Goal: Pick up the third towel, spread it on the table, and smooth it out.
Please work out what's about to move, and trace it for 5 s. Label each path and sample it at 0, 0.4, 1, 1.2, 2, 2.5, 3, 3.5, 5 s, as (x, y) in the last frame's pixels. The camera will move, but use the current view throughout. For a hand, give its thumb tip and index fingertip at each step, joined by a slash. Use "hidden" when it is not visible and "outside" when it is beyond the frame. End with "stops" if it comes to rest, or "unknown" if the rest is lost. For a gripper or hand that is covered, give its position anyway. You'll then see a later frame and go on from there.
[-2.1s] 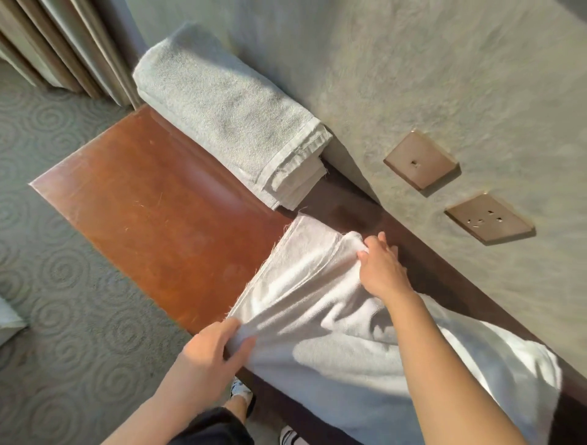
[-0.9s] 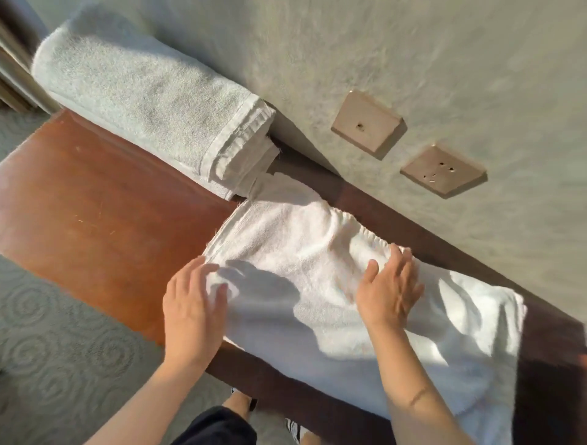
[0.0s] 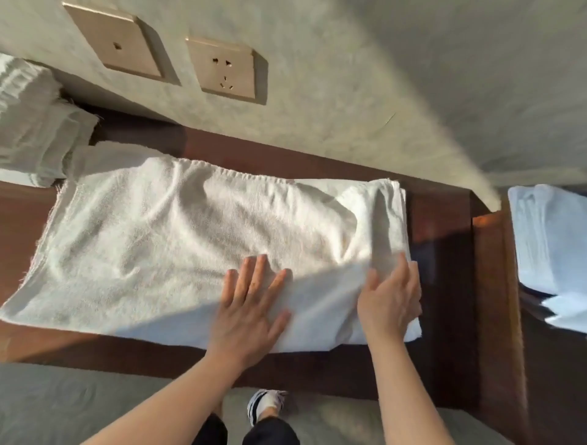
white towel with frayed edge: (229, 252) (235, 260) (260, 276) (264, 277) (272, 273) (268, 273) (267, 266) (265, 267) (300, 282)
left hand: (285, 313)/(280, 272) (321, 327)/(318, 285) (334, 328)/(323, 295) (353, 312)/(345, 273) (343, 299)/(332, 260) (340, 299)/(337, 262) (334, 298)/(343, 269) (341, 298)/(342, 264) (137, 186)/(134, 189)
right hand: (376, 273)/(402, 257) (394, 306)/(410, 306) (432, 322)/(436, 316) (430, 278)/(432, 277) (405, 234)/(400, 229) (400, 241)/(406, 224) (415, 224)/(420, 220) (416, 316)/(434, 316) (342, 294)/(355, 260)

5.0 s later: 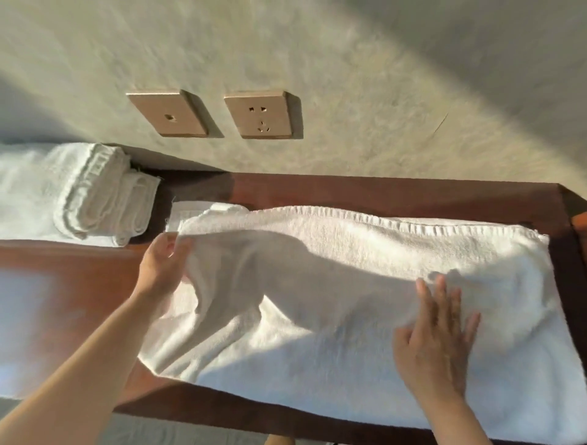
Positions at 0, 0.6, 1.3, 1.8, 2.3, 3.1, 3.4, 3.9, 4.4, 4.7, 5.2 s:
white towel with frayed edge: (362, 317) (333, 302) (291, 305) (295, 311) (298, 293) (261, 282) (246, 278) (256, 279) (240, 281) (243, 289) (240, 288)
left hand: (192, 236)/(190, 239) (173, 219)/(165, 219) (172, 318)/(146, 319) (179, 291)/(181, 295) (173, 260)/(179, 259) (143, 253)/(152, 233) (153, 270)/(166, 257) (137, 299)/(140, 303) (113, 324)/(114, 331) (97, 340)/(81, 354) (138, 323)/(134, 295)
right hand: (413, 327)/(423, 285) (219, 288)/(221, 248) (267, 253)/(264, 242) (243, 230)/(246, 233) (276, 202)/(269, 190) (206, 225)/(200, 197) (197, 260)/(184, 256) (200, 194)/(199, 193) (185, 212)/(189, 209) (171, 209)/(192, 201) (211, 228)/(221, 200)

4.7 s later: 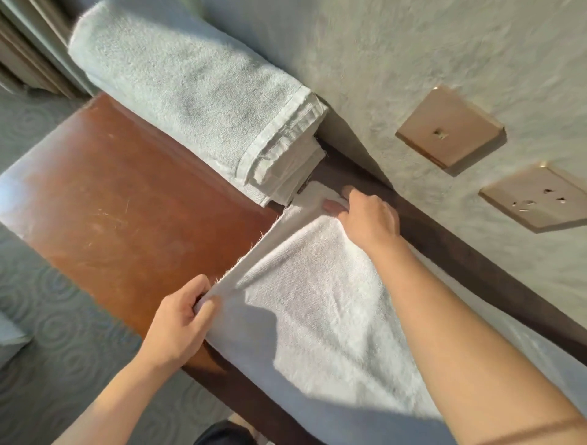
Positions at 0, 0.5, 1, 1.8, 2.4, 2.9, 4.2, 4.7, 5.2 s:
white towel with frayed edge: (390, 349) (392, 349) (409, 351) (414, 356) (451, 373) (455, 377) (458, 373) (445, 374) (445, 375)
left hand: (211, 299)/(197, 311) (256, 305)/(266, 275) (363, 320)/(359, 274) (469, 391)/(475, 353) (501, 429)/(509, 378) (501, 428)/(509, 378) (506, 429)/(514, 378) (509, 430)/(515, 378) (393, 344)/(402, 305)
right hand: (328, 199)/(344, 198) (374, 256)/(401, 234) (430, 306)/(456, 280) (508, 432)/(537, 412) outside outside outside/(561, 435) outside (402, 362)/(428, 334)

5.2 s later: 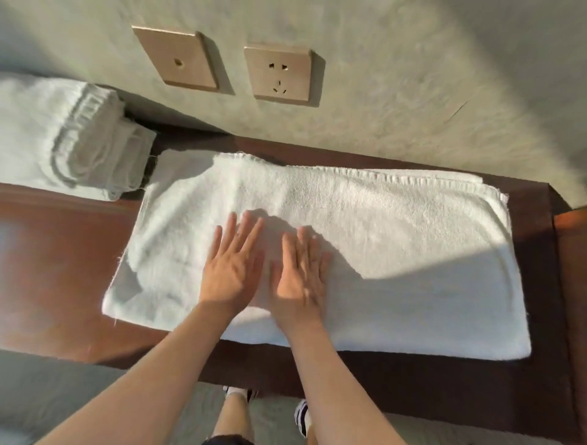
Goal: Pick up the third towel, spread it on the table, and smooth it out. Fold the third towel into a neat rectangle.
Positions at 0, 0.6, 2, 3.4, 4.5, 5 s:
white towel with frayed edge: (316, 255) (298, 248) (300, 244) (287, 250) (309, 245) (218, 239)
left hand: (259, 252)/(259, 219) (280, 223)/(288, 190) (209, 250)/(210, 216) (296, 266)/(292, 235) (435, 207)/(414, 193) (170, 162)/(177, 158)
right hand: (280, 263)/(292, 231) (276, 265)/(291, 233) (280, 264)/(289, 230) (490, 308)/(511, 289) (391, 274)/(380, 261) (96, 288)/(105, 281)

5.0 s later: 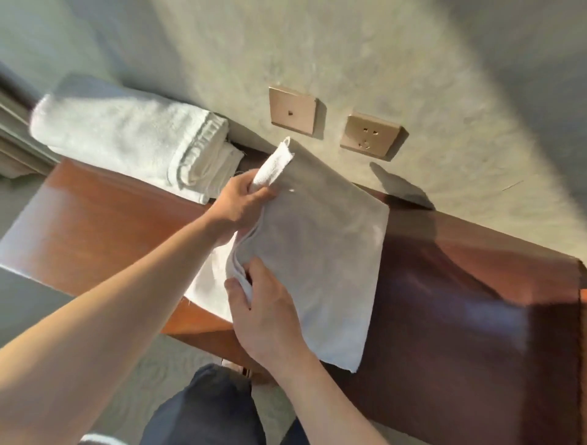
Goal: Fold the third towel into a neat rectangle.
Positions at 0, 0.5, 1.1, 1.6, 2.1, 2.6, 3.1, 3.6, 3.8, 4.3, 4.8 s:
white towel with frayed edge: (307, 257) (278, 245) (278, 275) (293, 259) (295, 249) (296, 249) (293, 249) (293, 254) (290, 247) (295, 247) (291, 242)
left hand: (277, 191)/(282, 188) (218, 234)/(206, 218) (257, 218)/(252, 194) (291, 251)/(287, 216) (286, 242)/(285, 209) (284, 244)/(287, 211) (286, 242)/(288, 214) (281, 180)/(283, 169) (271, 168)/(270, 169) (267, 158)/(266, 159) (290, 251)/(287, 221)
right hand: (225, 278)/(228, 273) (273, 254)/(273, 240) (288, 279)/(304, 270) (307, 230)/(315, 207) (313, 219)/(326, 195) (315, 221)/(328, 196) (319, 209)/(325, 194) (372, 203)/(370, 202) (363, 188)/(365, 189) (370, 180)/(377, 197) (305, 242)/(313, 214)

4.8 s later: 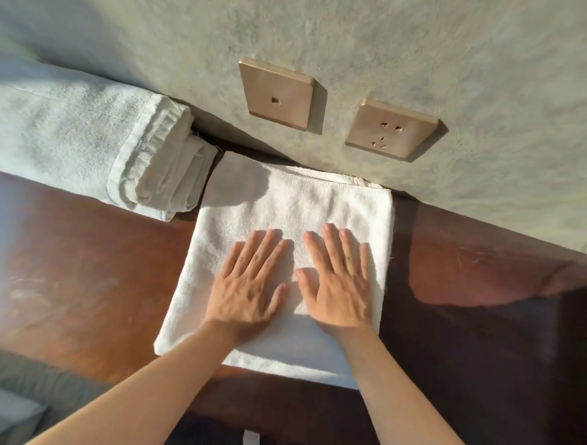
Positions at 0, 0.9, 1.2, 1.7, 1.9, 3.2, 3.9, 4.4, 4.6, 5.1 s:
white towel with frayed edge: (284, 271) (277, 269) (279, 270) (283, 271) (281, 268) (276, 276) (264, 323) (297, 268) (310, 259) (308, 249)
left hand: (284, 282)/(279, 242) (236, 286)/(230, 242) (234, 287)/(226, 242) (236, 288)/(230, 242) (235, 289)/(230, 241) (237, 361)/(249, 310) (212, 354)/(211, 337) (286, 208)/(263, 209) (292, 194)/(293, 190) (281, 233)/(279, 194)
right hand: (302, 269)/(312, 232) (262, 284)/(269, 250) (295, 226)/(319, 195) (256, 240)/(267, 209) (334, 234)/(367, 215) (287, 311)/(309, 276) (290, 392)/(316, 391) (365, 236)/(377, 255) (374, 224)/(383, 218) (338, 256)/(352, 226)

